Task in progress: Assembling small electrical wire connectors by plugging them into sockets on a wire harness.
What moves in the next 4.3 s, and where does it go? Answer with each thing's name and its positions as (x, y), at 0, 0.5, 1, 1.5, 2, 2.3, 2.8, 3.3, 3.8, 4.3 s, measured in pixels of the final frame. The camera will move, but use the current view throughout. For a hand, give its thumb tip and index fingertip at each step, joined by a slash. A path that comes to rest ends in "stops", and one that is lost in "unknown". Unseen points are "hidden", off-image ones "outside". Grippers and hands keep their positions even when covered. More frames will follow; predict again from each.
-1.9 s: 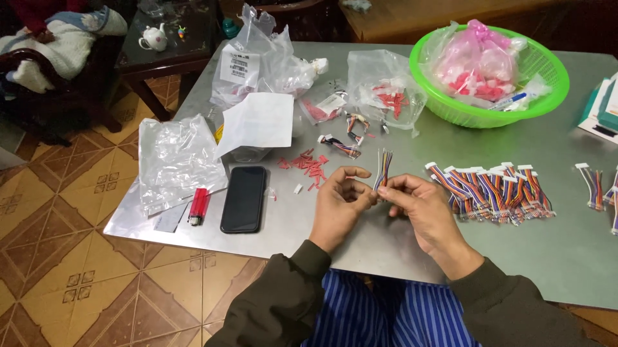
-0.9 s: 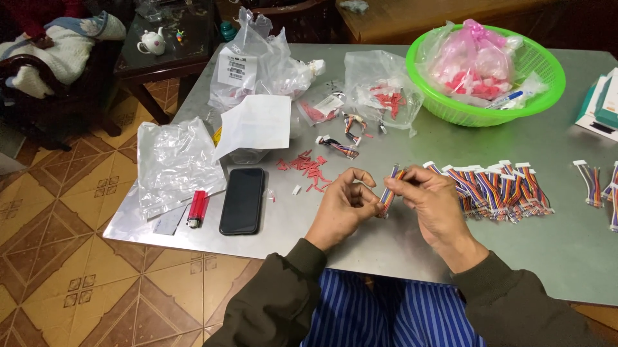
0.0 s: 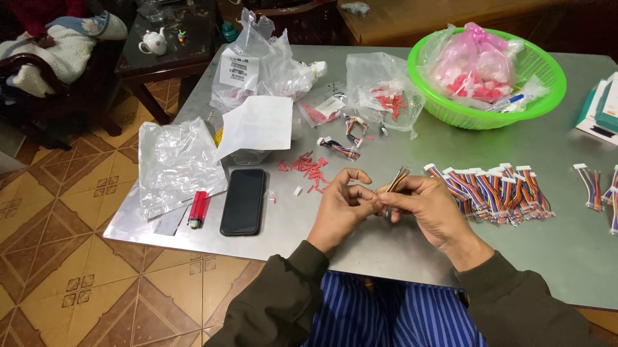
multicolored wire harness: (391, 191) (392, 190) (380, 185) (374, 183) (381, 184) (384, 186) (388, 190) (383, 198) (386, 199) (398, 183)
small white connector housing: (297, 191) (297, 191) (297, 191) (297, 191) (297, 191) (297, 191) (297, 191) (297, 191) (297, 191) (318, 188)
left hand: (382, 204)/(370, 181) (383, 208)/(373, 180) (377, 201)/(365, 177) (375, 196)/(361, 174) (374, 199)/(365, 175) (375, 200)/(366, 174) (381, 207)/(373, 173) (377, 186)/(373, 184) (369, 186)/(365, 188) (300, 193)/(295, 184)
right hand: (377, 196)/(379, 193) (384, 183)/(389, 192) (387, 179)/(379, 186) (376, 196)/(378, 192) (377, 196)/(381, 194) (377, 197)/(381, 195) (379, 193)/(384, 192) (374, 199)/(378, 198) (375, 199)/(377, 196) (384, 186)/(386, 183)

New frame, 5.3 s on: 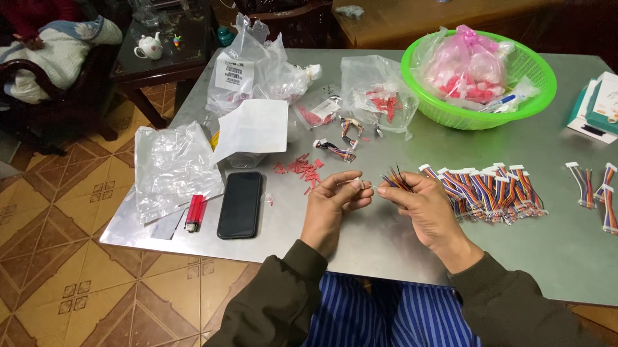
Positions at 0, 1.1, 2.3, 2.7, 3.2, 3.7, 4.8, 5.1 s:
multicolored wire harness: (400, 184) (397, 189) (398, 187) (396, 188) (395, 186) (394, 188) (390, 184) (387, 187)

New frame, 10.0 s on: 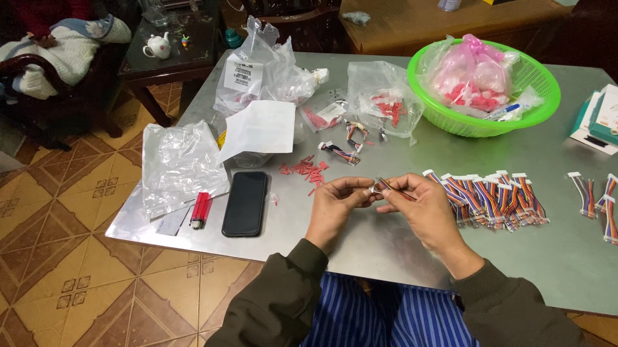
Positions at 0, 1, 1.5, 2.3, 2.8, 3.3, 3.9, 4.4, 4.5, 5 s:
multicolored wire harness: (394, 189) (401, 191) (399, 192) (386, 193) (386, 195) (388, 209) (382, 209) (389, 204) stops
right hand: (382, 192)/(383, 191) (382, 191)/(385, 191) (381, 192)/(382, 191) (379, 194)/(378, 194) (377, 196)/(378, 196) (375, 202)/(375, 200) (376, 201)/(376, 201) (378, 198)/(379, 200) stops

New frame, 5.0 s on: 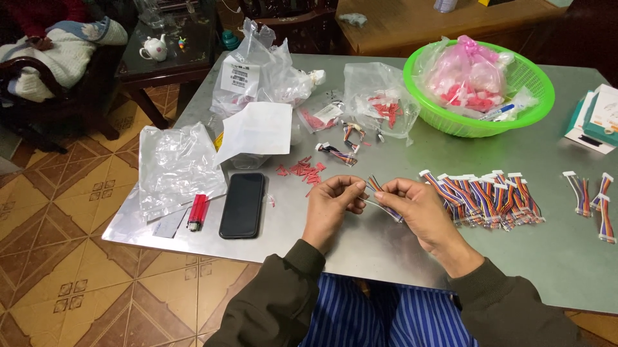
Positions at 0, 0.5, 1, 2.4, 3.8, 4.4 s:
multicolored wire harness: (385, 200) (390, 188) (392, 190) (394, 191) (393, 189) (390, 188)
left hand: (364, 183)/(363, 183) (368, 187)/(366, 185) stops

